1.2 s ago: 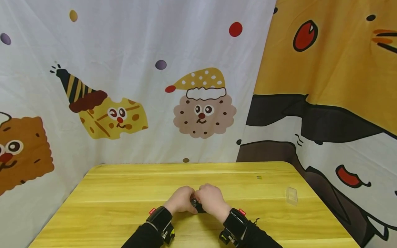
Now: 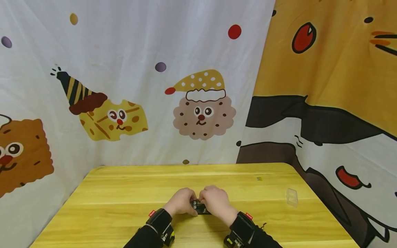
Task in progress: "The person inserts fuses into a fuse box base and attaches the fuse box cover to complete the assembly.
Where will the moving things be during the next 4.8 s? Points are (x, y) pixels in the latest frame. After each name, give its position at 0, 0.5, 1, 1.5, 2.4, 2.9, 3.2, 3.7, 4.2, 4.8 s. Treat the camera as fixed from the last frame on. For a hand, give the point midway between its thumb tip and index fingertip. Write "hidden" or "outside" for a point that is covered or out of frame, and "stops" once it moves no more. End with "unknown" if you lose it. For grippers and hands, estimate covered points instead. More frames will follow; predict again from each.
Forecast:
small yellow fuse: (259, 178) (259, 178) hidden hidden (258, 178) (258, 178) (258, 179) (258, 179) (254, 177) (241, 179)
right hand: (204, 202) (238, 185) (258, 177) (263, 177) (264, 182) (264, 181) (264, 182) (264, 182) (260, 178) (249, 175)

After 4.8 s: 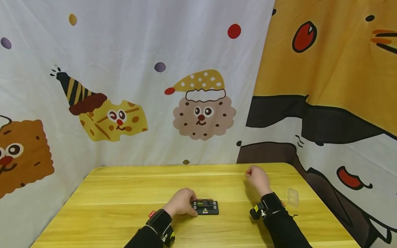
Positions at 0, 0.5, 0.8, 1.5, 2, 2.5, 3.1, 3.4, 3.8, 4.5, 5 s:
small yellow fuse: (241, 179) (230, 180) (221, 185) (211, 200) (209, 202) stops
right hand: (250, 176) (234, 181) (225, 186) (214, 201) (213, 204) (213, 205) (212, 206) (211, 206) (211, 207) (212, 206) (228, 197)

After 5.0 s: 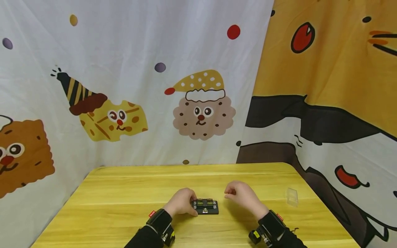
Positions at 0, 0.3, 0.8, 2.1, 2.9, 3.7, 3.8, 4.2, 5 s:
clear plastic fuse box cover: (292, 196) (292, 196) (292, 196) (290, 192) (276, 182) (251, 181) (247, 181) (237, 182) (219, 187)
right hand: (228, 196) (244, 189) (269, 183) (294, 196) (281, 183) (254, 183) (251, 183) (240, 183) (222, 188)

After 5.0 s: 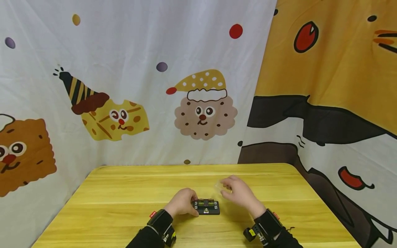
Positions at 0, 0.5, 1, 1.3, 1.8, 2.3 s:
clear plastic fuse box cover: (221, 188) (211, 194) (207, 198) (205, 199) (205, 201) hidden
right hand: (223, 188) (213, 194) (208, 199) (207, 200) (206, 201) unknown

